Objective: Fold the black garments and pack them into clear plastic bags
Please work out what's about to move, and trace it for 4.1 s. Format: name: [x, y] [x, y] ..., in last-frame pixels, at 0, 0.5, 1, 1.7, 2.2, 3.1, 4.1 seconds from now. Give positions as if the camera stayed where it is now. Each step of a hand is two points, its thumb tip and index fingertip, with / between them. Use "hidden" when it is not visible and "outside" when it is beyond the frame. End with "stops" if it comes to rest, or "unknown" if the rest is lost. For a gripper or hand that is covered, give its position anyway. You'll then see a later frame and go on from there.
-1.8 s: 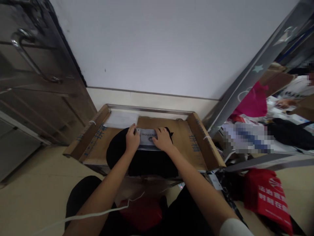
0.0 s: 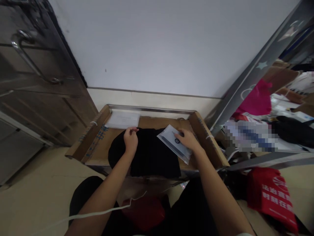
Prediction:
clear plastic bag with packed garment and logo: [175, 143] [179, 141] [185, 136] [185, 130] stops
black garment: [149, 153] [149, 153] [149, 153] [149, 153] [147, 155] [151, 152] [151, 130]
left hand: [135, 132]/[136, 129] [135, 132]/[137, 129] [135, 132]/[137, 130] [135, 133]/[138, 131] [119, 139]/[115, 134] [150, 140]/[151, 139] [137, 117]/[137, 116]
right hand: [175, 134]/[176, 130] [185, 129]/[187, 132] [175, 134]/[175, 128] [174, 127]/[175, 122] [169, 130]/[165, 127] [171, 127]/[171, 128] [173, 118]/[173, 120]

